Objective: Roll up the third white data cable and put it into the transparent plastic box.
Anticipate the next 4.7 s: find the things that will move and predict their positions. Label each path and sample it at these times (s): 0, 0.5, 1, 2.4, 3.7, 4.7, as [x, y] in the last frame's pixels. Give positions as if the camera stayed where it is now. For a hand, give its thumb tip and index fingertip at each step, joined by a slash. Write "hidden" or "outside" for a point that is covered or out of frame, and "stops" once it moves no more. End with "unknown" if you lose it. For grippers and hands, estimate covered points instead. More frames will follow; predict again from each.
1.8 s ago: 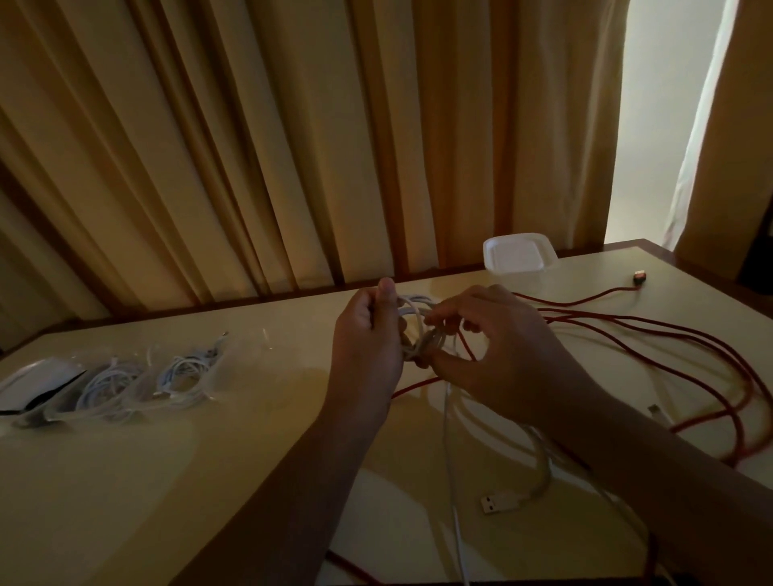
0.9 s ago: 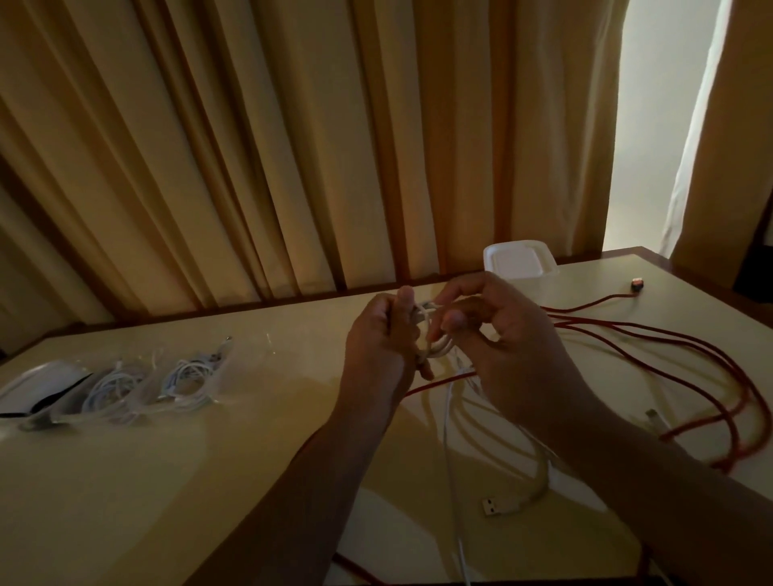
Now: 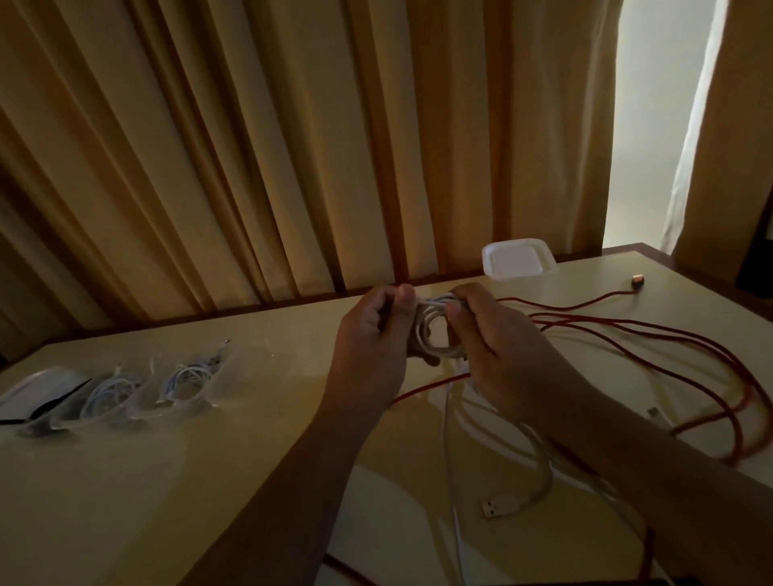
coiled white data cable: [437, 326] [443, 333] [444, 335] [460, 340] [454, 342] [458, 359]
left hand: [406, 288]/[423, 304] [417, 323]/[440, 319] [438, 337]/[449, 325] [432, 354]/[443, 336] [436, 332]/[422, 307] [443, 341]/[459, 341]
right hand: [447, 305]/[438, 309] [450, 305]/[444, 309] [447, 309]/[441, 305] [452, 329]/[455, 307] [439, 350]/[451, 299] [445, 334]/[437, 326]

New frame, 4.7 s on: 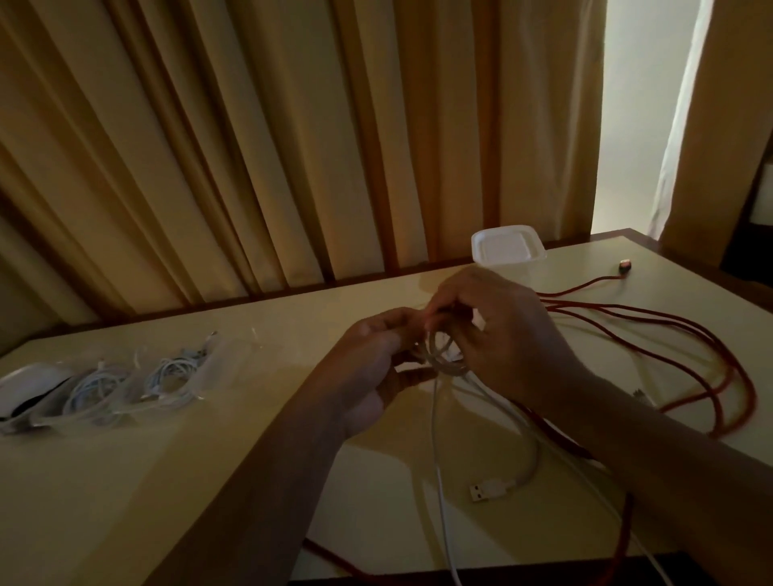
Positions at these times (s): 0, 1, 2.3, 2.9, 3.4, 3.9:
coiled white data cable: [444, 346] [423, 327] [266, 343] [271, 344] [271, 341] [261, 307]
left hand: [430, 328]/[446, 327] [404, 305]/[421, 302] [252, 330]/[265, 322] [256, 327]/[265, 331] [266, 332]/[270, 343] [247, 295]/[265, 295]
right hand: [431, 321]/[423, 313] [444, 296]/[434, 292] [287, 330]/[288, 314] [285, 329]/[283, 323] [285, 330]/[283, 322] [260, 312]/[242, 283]

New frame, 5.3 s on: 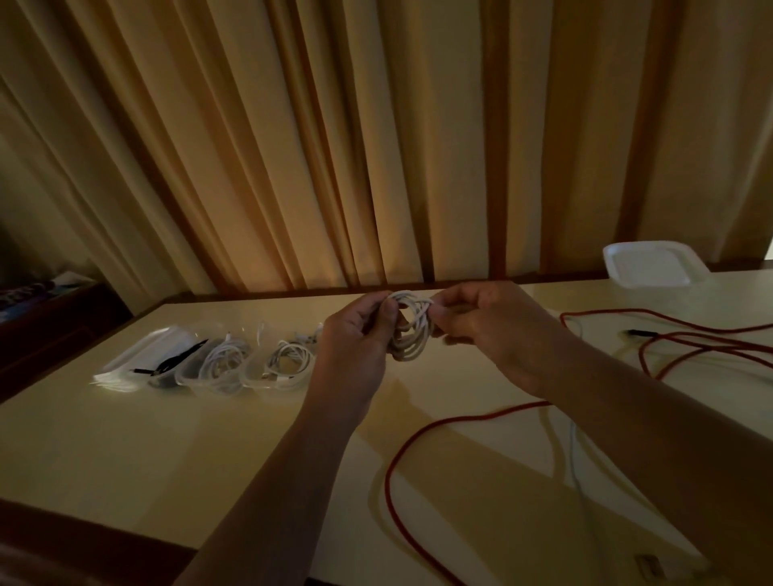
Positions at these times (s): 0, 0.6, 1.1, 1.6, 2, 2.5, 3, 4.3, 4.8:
left hand: [391, 303]/[406, 295] [385, 301]/[400, 295] [397, 300]/[411, 299] [385, 297]/[406, 296] [393, 302]/[417, 300] [394, 302]/[418, 300] [398, 311]/[420, 312] [382, 292]/[388, 279] [398, 301]/[414, 300]
right hand: [434, 314]/[424, 312] [422, 335]/[428, 304] [439, 325]/[447, 285] [422, 329]/[449, 276] [426, 321]/[426, 270] [431, 314]/[432, 271] [433, 332]/[412, 285] [419, 334]/[414, 305] [436, 332]/[433, 296]

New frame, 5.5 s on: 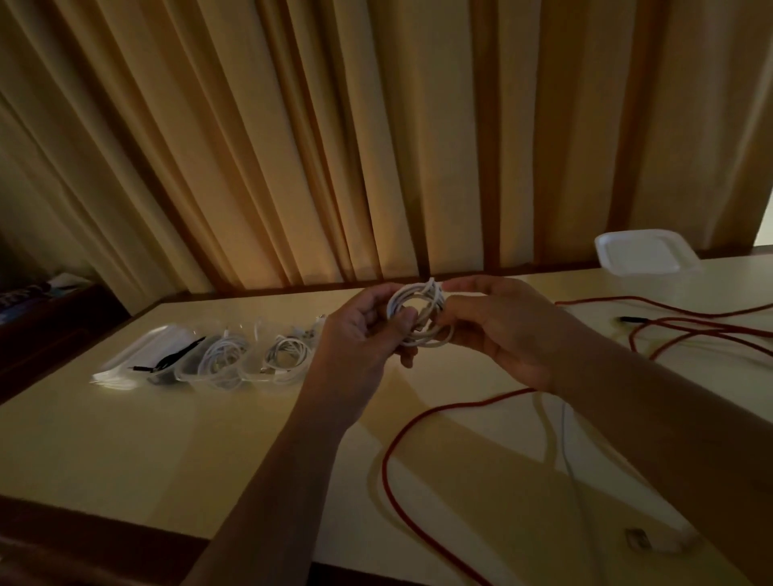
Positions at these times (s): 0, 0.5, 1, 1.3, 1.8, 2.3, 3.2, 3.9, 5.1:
coiled white data cable: [419, 314] [422, 317] [413, 319] [410, 313] [405, 310] [369, 313] [375, 347] stops
long white USB cable: [565, 457] [565, 457] [565, 457] [565, 457] [565, 457] [565, 457] [565, 457] [589, 398] [742, 572]
left hand: [411, 313]/[414, 292] [406, 309]/[417, 298] [391, 304]/[403, 294] [391, 303]/[392, 292] [380, 302]/[389, 291] [356, 298]/[353, 296] [375, 304]/[383, 308] [582, 348]/[579, 347] [501, 345]/[516, 333]
right hand: [437, 314]/[435, 291] [440, 323]/[419, 318] [433, 329]/[404, 335] [412, 336]/[399, 322] [434, 311]/[441, 310] [389, 317]/[399, 314] [390, 329]/[389, 324] [619, 370]/[613, 370] [688, 285]/[679, 279]

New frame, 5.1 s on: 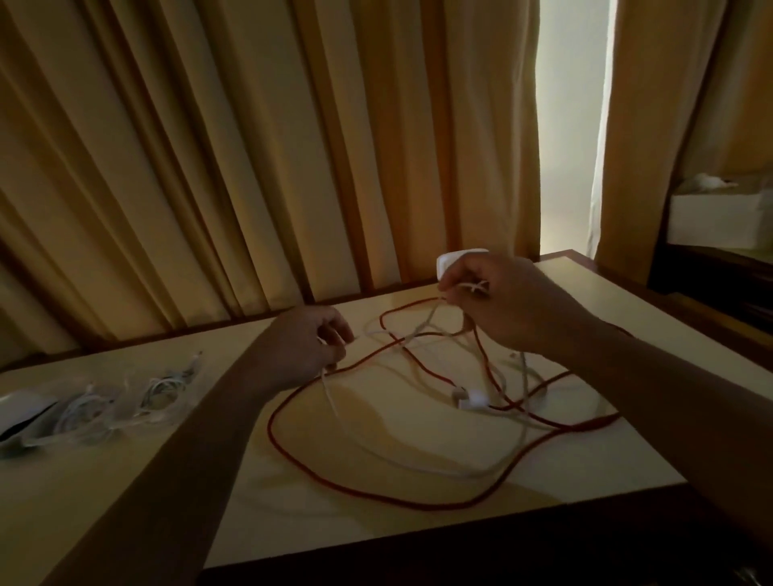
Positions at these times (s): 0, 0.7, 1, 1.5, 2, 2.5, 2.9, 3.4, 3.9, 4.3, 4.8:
long white USB cable: [483, 469] [439, 228] [530, 304] [428, 208] [502, 297] [420, 382] [390, 378] [498, 377] [482, 266] [525, 276] [466, 275]
long red cable: [465, 405] [465, 405] [465, 405] [465, 405] [465, 405] [465, 405] [465, 405] [495, 400] [526, 366] [523, 411] [449, 349]
left hand: [346, 351]/[355, 339] [307, 216]/[321, 220] [405, 286]/[416, 232] [392, 228]/[411, 198] [497, 368]/[513, 340] [419, 328]/[436, 322] [399, 299]/[427, 301] [545, 342]/[540, 338] [448, 239]/[466, 257] [499, 323]/[507, 351] [450, 254]/[453, 262]
right hand: [445, 288]/[437, 285] [476, 255]/[481, 273] [432, 230]/[431, 258] [434, 221]/[426, 244] [445, 271]/[437, 282] [542, 384]/[518, 383] [568, 400]/[540, 393] [540, 314]/[534, 310] [536, 248]/[525, 298] [511, 199]/[488, 214] [468, 279]/[469, 317]

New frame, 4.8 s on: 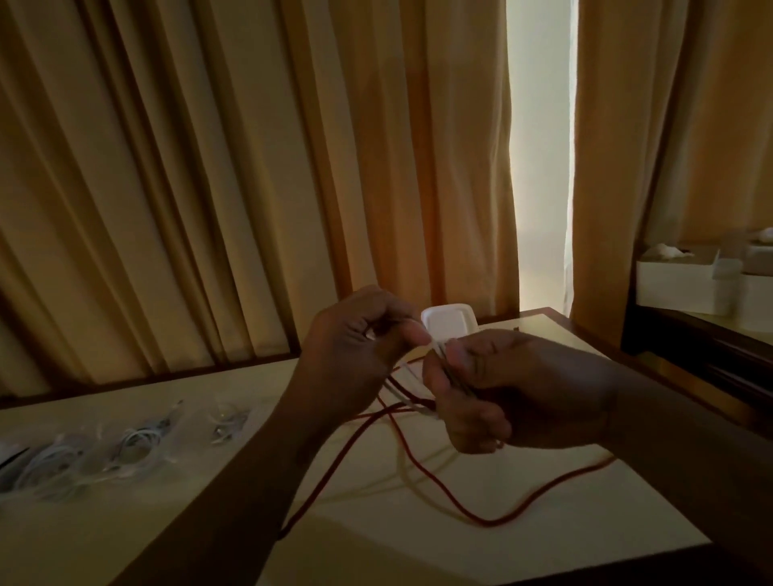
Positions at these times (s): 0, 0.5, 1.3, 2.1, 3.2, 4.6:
long white USB cable: [432, 348] [469, 345] [464, 326] [461, 333] [463, 346] [464, 349]
long red cable: [405, 429] [448, 484] [458, 475] stops
left hand: [423, 323]/[426, 330] [398, 437]/[401, 357] [337, 393]/[350, 383] [409, 354]/[422, 357] [442, 304]/[458, 309] [400, 334]/[444, 274]
right hand: [436, 351]/[433, 390] [477, 295]/[462, 291] [490, 332]/[485, 357] [476, 339]/[483, 359] [471, 328]/[464, 358] [492, 378]/[478, 376]

